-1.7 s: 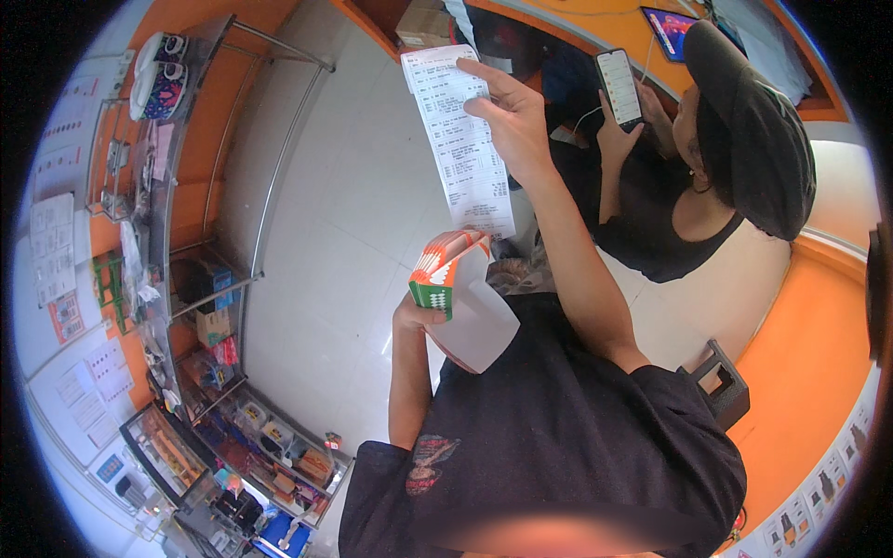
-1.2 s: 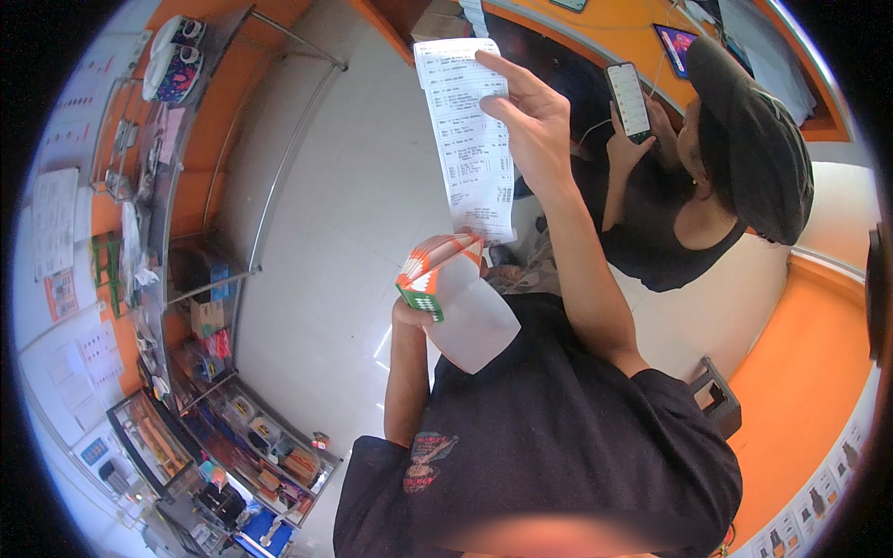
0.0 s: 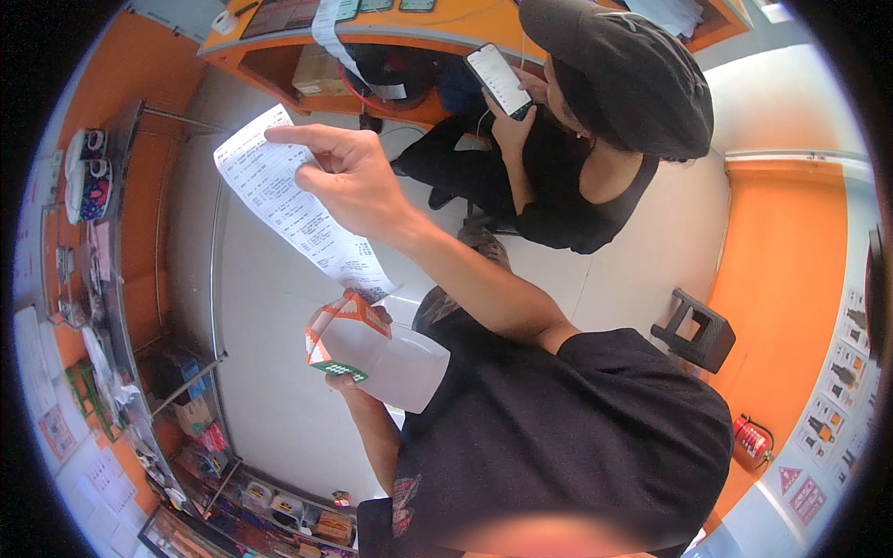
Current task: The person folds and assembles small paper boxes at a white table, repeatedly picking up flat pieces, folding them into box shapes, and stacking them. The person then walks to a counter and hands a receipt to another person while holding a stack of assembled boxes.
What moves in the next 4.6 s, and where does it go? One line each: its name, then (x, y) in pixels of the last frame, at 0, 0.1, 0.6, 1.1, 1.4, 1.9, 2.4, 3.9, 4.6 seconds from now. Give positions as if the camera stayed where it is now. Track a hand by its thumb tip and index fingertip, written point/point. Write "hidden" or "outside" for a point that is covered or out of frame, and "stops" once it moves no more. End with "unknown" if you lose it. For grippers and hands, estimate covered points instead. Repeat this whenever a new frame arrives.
long white printed receipt: (297, 209) (302, 207) (310, 203) (310, 206) (314, 206) (404, 76) (462, 28) outside (446, 10)
orange, green and white paper box: (374, 354) (374, 351) (371, 351) (367, 356) (367, 351) (346, 337) (293, 310) (259, 253) (264, 253)
left hand: (351, 381)/(328, 305) (351, 377)/(328, 303) (348, 374)/(326, 297) (344, 379)/(328, 303) (342, 371)/(334, 293) (317, 332)/(332, 295) (268, 300)/(292, 277) (237, 236)/(269, 218) (248, 231)/(279, 216)
right hand: (295, 171)/(267, 139) (298, 166)/(272, 134) (310, 158)/(286, 125) (308, 164)/(288, 134) (318, 161)/(297, 130) (419, 39)/(428, 15) (471, 4)/outside (426, 28)/(442, 12) (444, 105)/(490, 100)

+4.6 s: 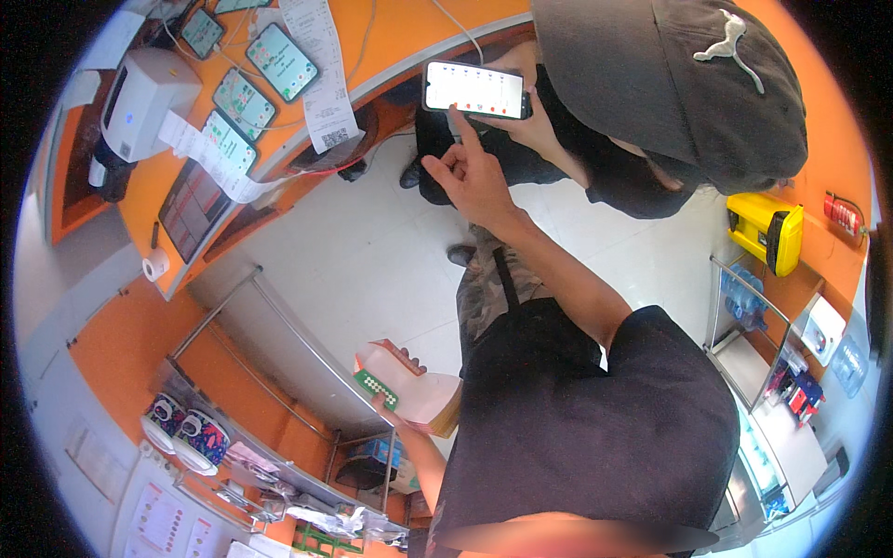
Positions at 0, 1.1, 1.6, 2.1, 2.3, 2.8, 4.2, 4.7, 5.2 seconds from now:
orange, green and white paper box: (405, 389) (410, 391) (408, 386) (409, 384) (410, 384) (412, 382) (455, 401) (458, 414) (445, 413)
left hand: (382, 394)/(383, 348) (387, 396)/(385, 352) (384, 391)/(380, 348) (389, 392)/(390, 347) (390, 392)/(390, 347) (391, 390)/(393, 345) (445, 402)/(428, 387) (451, 416)/(444, 399) (408, 447)/(377, 418)
right hand: (432, 165)/(461, 114) (467, 126)/(477, 88) (473, 142)/(480, 106) (475, 143)/(484, 105) (474, 147)/(483, 108) (471, 151)/(473, 109) (379, 407)/(400, 391) (432, 420)/(445, 397) (418, 410)/(434, 399)

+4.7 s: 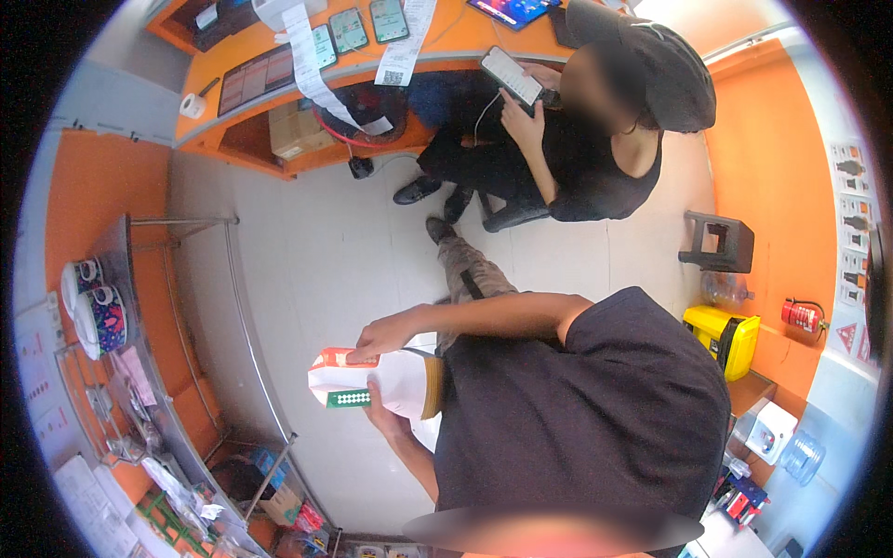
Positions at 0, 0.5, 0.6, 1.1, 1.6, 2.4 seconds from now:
orange, green and white paper box: (377, 382) (369, 355) (359, 342) (359, 264) (346, 283) (364, 287)
left hand: (369, 380)/(365, 369) (314, 365)/(293, 330) (312, 343)/(286, 310) (334, 279)/(293, 237) (312, 290)/(275, 279) (339, 315)/(312, 356)
right hand: (349, 361)/(370, 359) (341, 338)/(359, 348) (329, 319)/(353, 335) (303, 244)/(331, 268) (296, 273)/(329, 291) (370, 276)/(373, 281)

